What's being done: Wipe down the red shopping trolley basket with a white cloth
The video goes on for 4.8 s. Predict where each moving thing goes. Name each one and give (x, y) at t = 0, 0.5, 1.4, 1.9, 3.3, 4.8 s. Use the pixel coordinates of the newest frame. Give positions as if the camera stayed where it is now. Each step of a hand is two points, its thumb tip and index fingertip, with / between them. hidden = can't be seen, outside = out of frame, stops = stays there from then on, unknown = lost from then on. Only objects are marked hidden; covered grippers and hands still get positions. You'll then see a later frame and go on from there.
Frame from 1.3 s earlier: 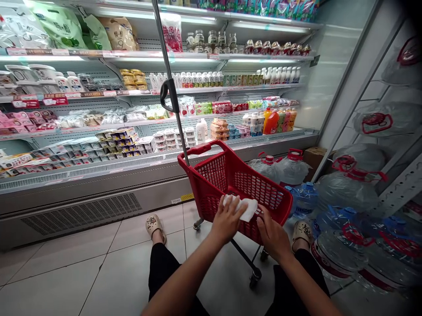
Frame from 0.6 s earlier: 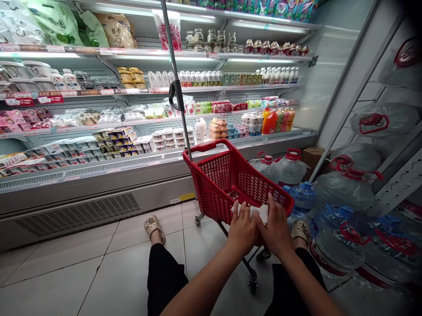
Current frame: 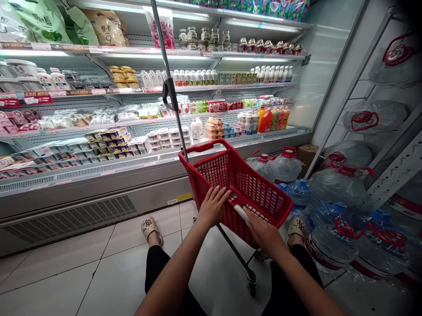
white cloth: (243, 214) (254, 227) (255, 227) (249, 220) (255, 214) (243, 196)
left hand: (222, 206)/(231, 192) (223, 208)/(230, 189) (221, 208)/(227, 188) (224, 208)/(227, 185) (221, 201)/(220, 187) (214, 228)/(207, 207)
right hand: (250, 223)/(244, 205) (274, 239)/(255, 222) (268, 246)/(254, 225) (250, 231)/(247, 211) (263, 226)/(253, 209) (255, 211)/(243, 195)

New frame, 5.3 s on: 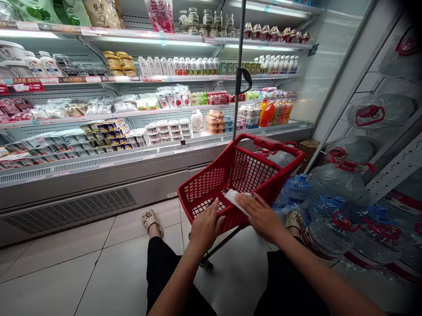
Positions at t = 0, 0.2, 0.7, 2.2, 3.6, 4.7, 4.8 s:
red shopping trolley: (236, 184) (237, 185) (235, 185) (235, 183) (226, 180) (221, 183) (220, 183)
white cloth: (236, 198) (269, 176) (270, 174) (222, 205) (245, 202) (261, 208) (265, 205)
left hand: (224, 216)/(220, 199) (219, 215)/(216, 198) (214, 213)/(214, 197) (212, 227)/(211, 199) (229, 213)/(225, 195) (232, 206)/(230, 188) (221, 199)/(219, 183)
right hand: (249, 213)/(236, 199) (278, 191)/(270, 174) (280, 189)/(271, 173) (230, 222)/(218, 206) (243, 223)/(238, 205) (263, 224)/(259, 205) (266, 220)/(263, 201)

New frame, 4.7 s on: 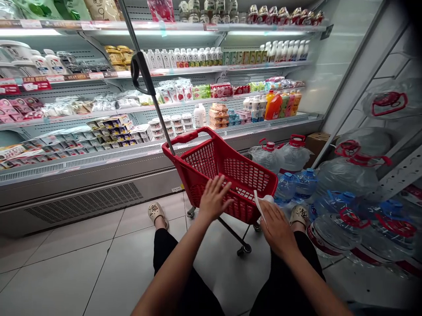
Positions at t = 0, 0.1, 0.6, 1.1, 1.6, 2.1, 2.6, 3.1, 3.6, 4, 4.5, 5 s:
red shopping trolley: (222, 177) (221, 178) (221, 179) (231, 183) (239, 183) (242, 182) (238, 181) (227, 180) (221, 178) (219, 176) (221, 177) (226, 178)
white cloth: (262, 203) (266, 199) (249, 192) (231, 183) (250, 188) (236, 183) (239, 187) (265, 193) (264, 197) (243, 196) (241, 208) (253, 204)
left hand: (233, 200)/(231, 183) (222, 193)/(220, 178) (216, 189)/(215, 172) (205, 187)/(211, 171) (219, 187)/(222, 174) (218, 189)/(223, 172) (228, 194)/(231, 178) (226, 198)/(233, 181) (217, 196)/(224, 177) (223, 203)/(230, 181) (227, 195)/(227, 182) (226, 198)/(219, 178)
right hand: (264, 218)/(260, 199) (267, 214)/(264, 196) (252, 202)/(248, 184) (230, 197)/(226, 177) (253, 200)/(249, 181) (237, 202)/(231, 181) (236, 200)/(233, 180) (259, 204)/(257, 185) (267, 206)/(261, 189) (243, 208)/(239, 188) (245, 231)/(231, 210) (256, 224)/(247, 204)

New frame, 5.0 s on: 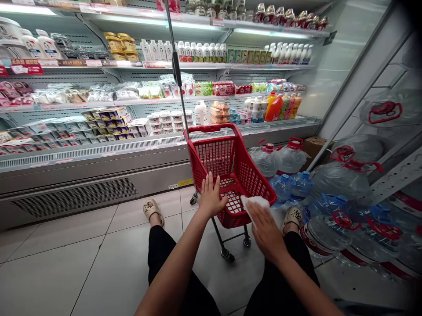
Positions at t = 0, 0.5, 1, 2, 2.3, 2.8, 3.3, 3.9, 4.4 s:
red shopping trolley: (227, 176) (230, 173) (236, 176) (228, 178) (229, 176) (235, 179) stops
white cloth: (254, 204) (254, 198) (254, 195) (240, 195) (233, 196) (257, 177) (260, 175) (258, 174) (255, 176)
left hand: (226, 197)/(219, 177) (227, 198)/(225, 182) (226, 211)/(226, 191) (227, 212)/(223, 192) (212, 200)/(209, 183) (213, 204)/(208, 186) (223, 205)/(218, 188) (222, 206)/(222, 186) (225, 207)/(224, 187)
right hand: (256, 223)/(248, 203) (257, 219)/(249, 200) (265, 211)/(254, 195) (250, 212)/(232, 203) (240, 213)/(222, 201) (263, 197)/(251, 182) (268, 194)/(254, 180) (265, 192)/(250, 179) (263, 192)/(251, 177)

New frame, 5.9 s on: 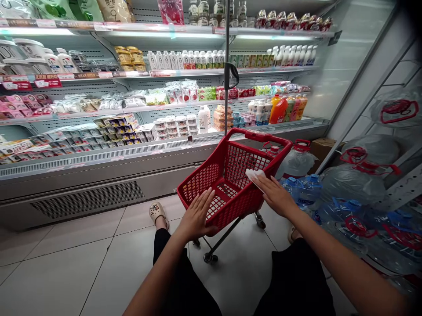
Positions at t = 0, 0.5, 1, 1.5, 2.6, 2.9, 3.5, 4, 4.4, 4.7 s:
red shopping trolley: (232, 181) (231, 176) (227, 176) (228, 177) (232, 174) (234, 176) (236, 180) (240, 184) (243, 184) (245, 183)
white cloth: (255, 176) (228, 209) (243, 190) (241, 207) (266, 200) (271, 201) (294, 199) (239, 184) (235, 183) (235, 183)
left hand: (218, 226)/(216, 193) (227, 218)/(222, 193) (221, 212)/(215, 187) (233, 216)/(233, 194) (248, 210)/(247, 186) (246, 205)/(249, 185) (226, 188)/(229, 173) (222, 190)/(229, 174) (216, 186)/(227, 172) (219, 187)/(230, 172)
right hand: (265, 192)/(252, 177) (243, 231)/(220, 214) (256, 209)/(242, 192) (249, 228)/(236, 208) (265, 221)/(262, 199) (273, 221)/(269, 200) (295, 218)/(296, 198) (237, 204)/(234, 183) (240, 198)/(232, 179) (218, 196)/(213, 179)

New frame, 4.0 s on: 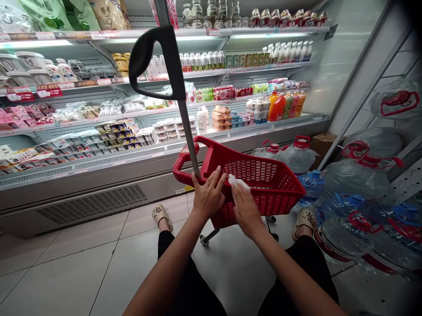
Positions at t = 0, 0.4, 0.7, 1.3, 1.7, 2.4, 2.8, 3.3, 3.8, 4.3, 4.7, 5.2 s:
red shopping trolley: (239, 183) (242, 183) (243, 183) (242, 184) (237, 183) (231, 181) (228, 180) (223, 179) (224, 181) (227, 181) (227, 182) (230, 185)
white cloth: (237, 183) (233, 183) (234, 183) (235, 182) (275, 190) (279, 194) (253, 193) (258, 205) (271, 196) (258, 212) (251, 213) (244, 205)
left hand: (221, 190)/(227, 174) (215, 187)/(225, 173) (218, 187)/(228, 172) (228, 195)/(230, 178) (220, 196)/(230, 178) (225, 199)/(231, 180) (231, 205)/(243, 186) (236, 210)/(240, 187) (238, 205)/(222, 184) (228, 207)/(221, 185) (214, 199)/(212, 184) (208, 207)/(206, 189)
right hand: (237, 204)/(233, 183) (239, 197)/(230, 179) (218, 197)/(211, 180) (241, 202)/(234, 182) (281, 205)/(273, 188) (284, 209)/(278, 189) (260, 205)/(251, 189) (265, 226)/(255, 206) (280, 215)/(269, 196) (273, 225)/(258, 209) (262, 235)/(248, 217) (262, 221)/(243, 208)

